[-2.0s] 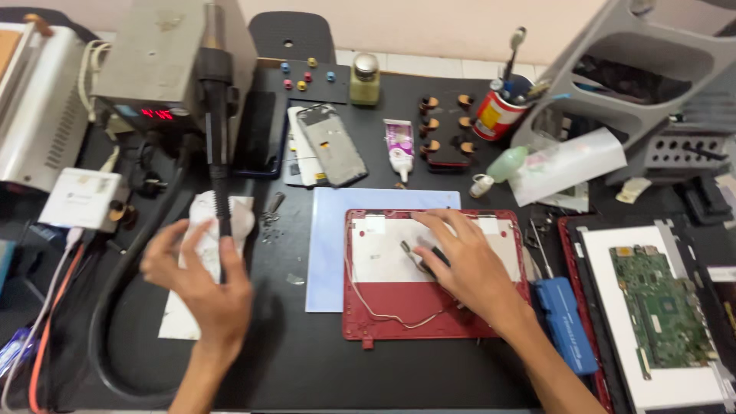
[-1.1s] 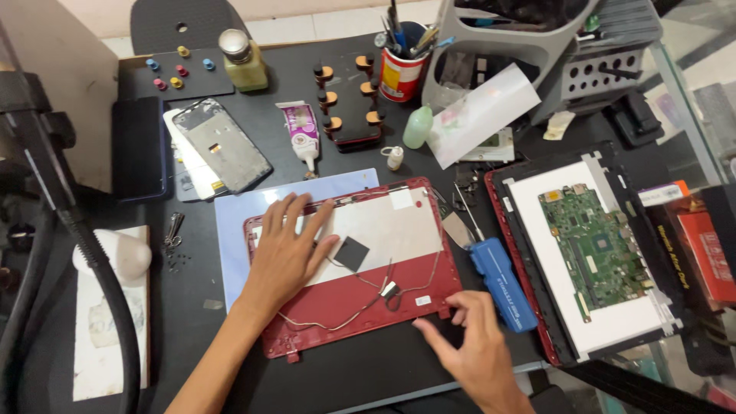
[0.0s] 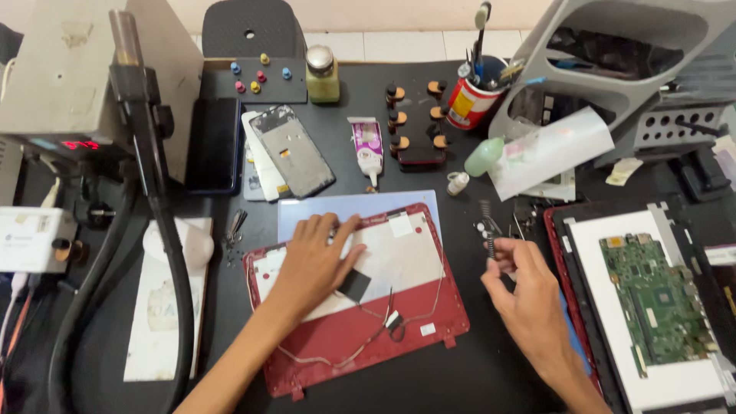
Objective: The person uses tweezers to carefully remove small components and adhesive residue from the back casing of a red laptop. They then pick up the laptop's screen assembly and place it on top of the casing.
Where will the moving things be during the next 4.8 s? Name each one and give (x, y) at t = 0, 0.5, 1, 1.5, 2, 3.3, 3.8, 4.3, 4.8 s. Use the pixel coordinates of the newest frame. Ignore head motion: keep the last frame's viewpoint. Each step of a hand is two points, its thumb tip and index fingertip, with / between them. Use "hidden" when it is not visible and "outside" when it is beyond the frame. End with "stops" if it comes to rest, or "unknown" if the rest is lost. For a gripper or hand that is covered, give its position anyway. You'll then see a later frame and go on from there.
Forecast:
red laptop back casing: (357, 299) (354, 302) (369, 345) (386, 338) (378, 316) (383, 310) stops
metal tweezers: (489, 233) (493, 233) (477, 245) (406, 245) (395, 222) (395, 236) (403, 241) stops
left hand: (360, 248)/(353, 215) (404, 247)/(373, 208) (379, 267)/(341, 225) (360, 278)/(334, 241) (351, 261)/(337, 235) (351, 261)/(345, 230) (350, 260)/(347, 229) stops
right hand: (490, 266)/(498, 245) (468, 237)/(472, 224) (451, 252)/(458, 236) (392, 255)/(390, 238) (378, 234)/(376, 220) (376, 242)/(377, 231) (383, 246)/(386, 234) (387, 243)/(386, 229) (387, 241)/(384, 226)

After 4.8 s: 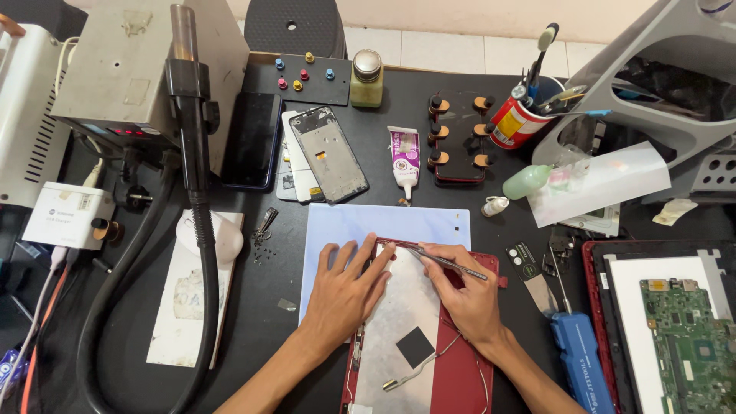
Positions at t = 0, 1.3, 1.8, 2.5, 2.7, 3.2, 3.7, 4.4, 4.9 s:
left hand: (387, 279)/(390, 244) (382, 284)/(394, 247) (394, 285)/(387, 255) (398, 286)/(396, 252) (397, 286)/(395, 253) (395, 289)/(398, 251) (394, 288)/(397, 249) (396, 290)/(405, 251) (394, 291)/(393, 253)
right hand: (429, 265)/(426, 249) (427, 269)/(432, 256) (430, 275)/(434, 261) (433, 277)/(435, 262) (434, 276)/(435, 262) (434, 272)/(438, 260) (434, 274)/(439, 264) (434, 268)/(438, 255) (433, 270)/(437, 258)

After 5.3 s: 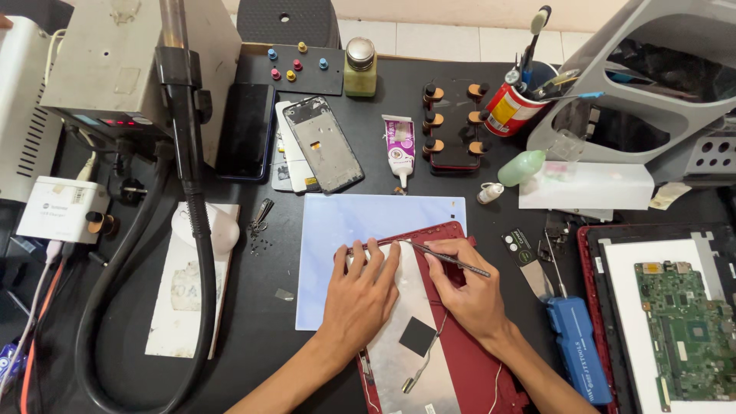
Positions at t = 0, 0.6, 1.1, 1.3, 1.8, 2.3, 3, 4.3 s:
red laptop back casing: (425, 327) (428, 327) (425, 326) (425, 326) (426, 326) (425, 327) (418, 330) (408, 331)
metal tweezers: (450, 259) (449, 255) (452, 261) (454, 261) (456, 257) (456, 255) (465, 260) (460, 261)

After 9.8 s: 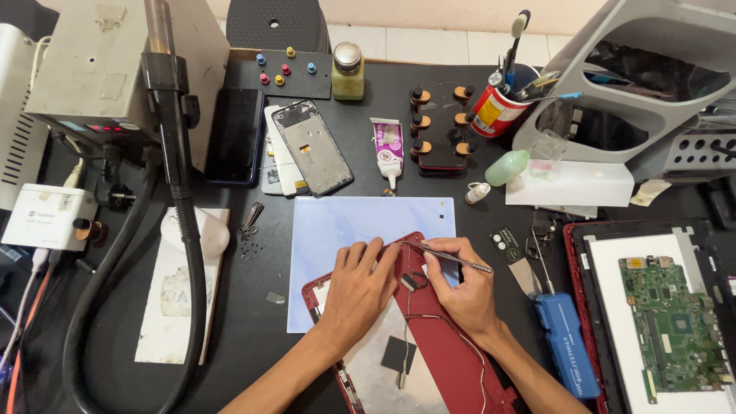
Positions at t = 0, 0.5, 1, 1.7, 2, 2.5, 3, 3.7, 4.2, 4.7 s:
red laptop back casing: (405, 338) (406, 339) (404, 339) (405, 339) (405, 339) (404, 338) (418, 331) (407, 323) stops
metal tweezers: (452, 258) (453, 257) (452, 256) (455, 263) (453, 259) (457, 259) (451, 262) (385, 278) stops
left hand: (391, 276)/(394, 245) (393, 278)/(398, 245) (391, 276)/(396, 243) (393, 278)/(399, 243) (392, 277)/(401, 242) (391, 275)/(398, 241) (370, 282)/(340, 246) (333, 310)/(311, 268) (332, 309)/(313, 265) (333, 308)/(316, 264)
right hand: (429, 256)/(431, 246) (431, 256)/(433, 245) (430, 256)/(431, 245) (432, 258)/(435, 247) (431, 256)/(433, 245) (431, 256)/(436, 246) (421, 267)/(424, 253) (361, 281)/(359, 264) stops

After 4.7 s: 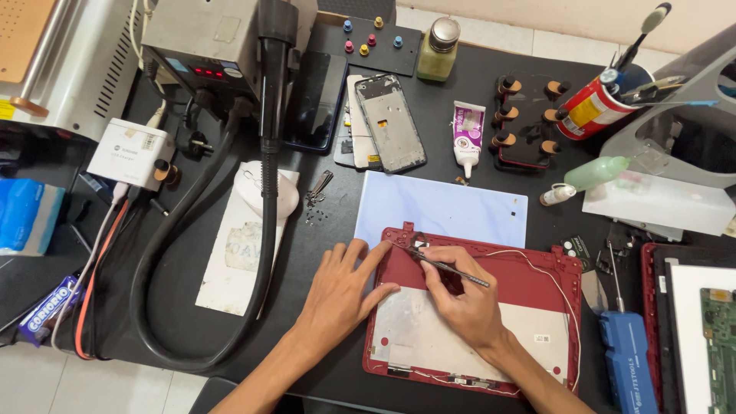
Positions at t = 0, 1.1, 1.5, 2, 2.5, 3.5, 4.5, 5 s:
metal tweezers: (450, 268) (450, 265) (460, 266) (457, 268) (459, 268) (473, 265) (454, 248) (462, 245)
left hand: (397, 288)/(385, 243) (396, 282)/(393, 248) (396, 282)/(397, 244) (396, 281)/(398, 244) (396, 281)/(398, 245) (396, 279)/(402, 245) (398, 278)/(404, 240) (402, 276)/(405, 234)
right hand: (426, 267)/(429, 255) (428, 263)/(429, 249) (433, 263)/(436, 248) (433, 265)/(435, 253) (435, 265)/(437, 252) (445, 259)/(449, 248) (433, 246)/(430, 234) (439, 244)/(437, 232)

